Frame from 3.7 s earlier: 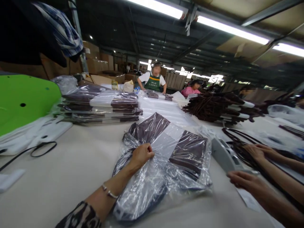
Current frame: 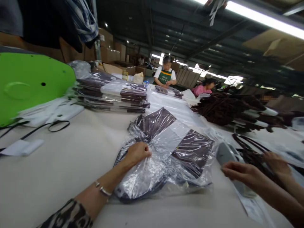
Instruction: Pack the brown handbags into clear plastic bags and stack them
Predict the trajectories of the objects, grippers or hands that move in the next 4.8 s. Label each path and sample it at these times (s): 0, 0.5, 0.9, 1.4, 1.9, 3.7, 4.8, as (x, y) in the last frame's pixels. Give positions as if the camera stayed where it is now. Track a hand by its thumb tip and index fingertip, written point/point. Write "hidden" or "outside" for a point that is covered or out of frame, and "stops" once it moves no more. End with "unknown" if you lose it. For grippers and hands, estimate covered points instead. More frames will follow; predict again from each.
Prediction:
brown handbag in clear plastic bag: (164, 149) (168, 149) (166, 149) (168, 141) (166, 145) (171, 133) (160, 161)
left hand: (148, 154)/(147, 155) (148, 153)/(148, 154) (148, 154)/(148, 153) (146, 154)/(148, 153) (148, 154)/(147, 154) (171, 97)/(169, 95) (195, 203)/(198, 194)
right hand: (209, 169)/(213, 173) (152, 148)/(154, 145) (153, 138)/(156, 133) (145, 132)/(147, 125) (142, 130)/(146, 123) (189, 153)/(186, 157) (221, 210)/(212, 197)

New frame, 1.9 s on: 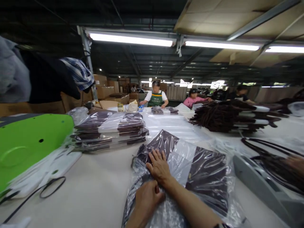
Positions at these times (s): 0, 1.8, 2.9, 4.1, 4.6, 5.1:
brown handbag in clear plastic bag: (178, 177) (177, 162) (175, 206) (156, 212) (153, 217) (154, 214)
left hand: (160, 196)/(159, 196) (166, 125)/(164, 122) outside unknown
right hand: (147, 164)/(149, 154) (206, 181)/(204, 187) outside outside outside outside

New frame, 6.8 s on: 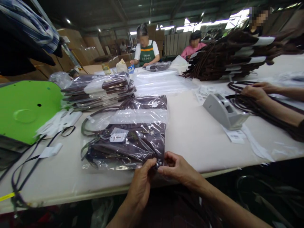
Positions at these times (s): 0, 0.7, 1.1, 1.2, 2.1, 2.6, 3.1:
left hand: (156, 157)/(156, 158) (146, 154)/(153, 153) (164, 164)/(162, 162) (162, 163)/(161, 161) (152, 156)/(152, 157) (151, 155)/(154, 156) (144, 152)/(147, 150)
right hand: (158, 170)/(161, 163) (156, 161)/(154, 155) (157, 160)/(154, 159) (157, 164)/(154, 158) (168, 156)/(169, 155) (158, 152)/(163, 159) (159, 152)/(155, 156)

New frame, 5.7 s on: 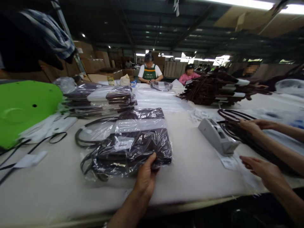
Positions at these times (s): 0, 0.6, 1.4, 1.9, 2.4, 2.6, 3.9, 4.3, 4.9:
brown handbag in clear plastic bag: (131, 138) (126, 141) (114, 144) (114, 145) (114, 147) (113, 149) (100, 157) (116, 156) (137, 150)
left hand: (155, 154)/(153, 150) (159, 154)/(161, 153) (156, 154)/(160, 154) (157, 153)/(159, 155) (147, 161)/(147, 161) (145, 165)/(146, 164) unknown
right hand: (235, 152)/(237, 156) (169, 157)/(173, 163) (163, 162)/(170, 167) (161, 167)/(168, 170) (160, 168)/(162, 161) (158, 168)/(154, 162) (154, 140)/(155, 141) (166, 152)/(167, 152) (187, 161)/(185, 160)

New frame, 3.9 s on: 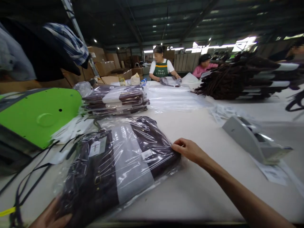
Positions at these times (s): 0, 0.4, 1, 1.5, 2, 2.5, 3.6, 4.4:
brown handbag in clear plastic bag: (119, 161) (134, 162) (158, 158) (161, 158) (159, 158) (154, 156) (150, 160) (143, 141)
right hand: (173, 145)/(174, 145) (187, 158)/(188, 158) (217, 173)/(214, 171) (200, 167)/(199, 163) (201, 172)/(200, 169) (196, 169)/(200, 170) (199, 179)/(204, 173) unknown

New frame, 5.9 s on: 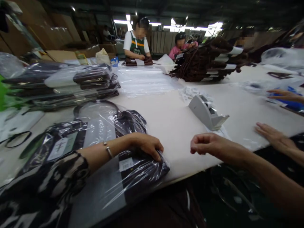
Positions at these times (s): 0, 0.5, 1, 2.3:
brown handbag in clear plastic bag: (100, 165) (97, 170) (96, 168) (115, 157)
left hand: (158, 162)/(159, 161) (159, 164)/(164, 161) (159, 162)/(161, 161) (162, 139)/(159, 138)
right hand: (193, 148)/(194, 150) (162, 166)/(166, 162) (168, 166)/(169, 163) (157, 149)/(156, 150)

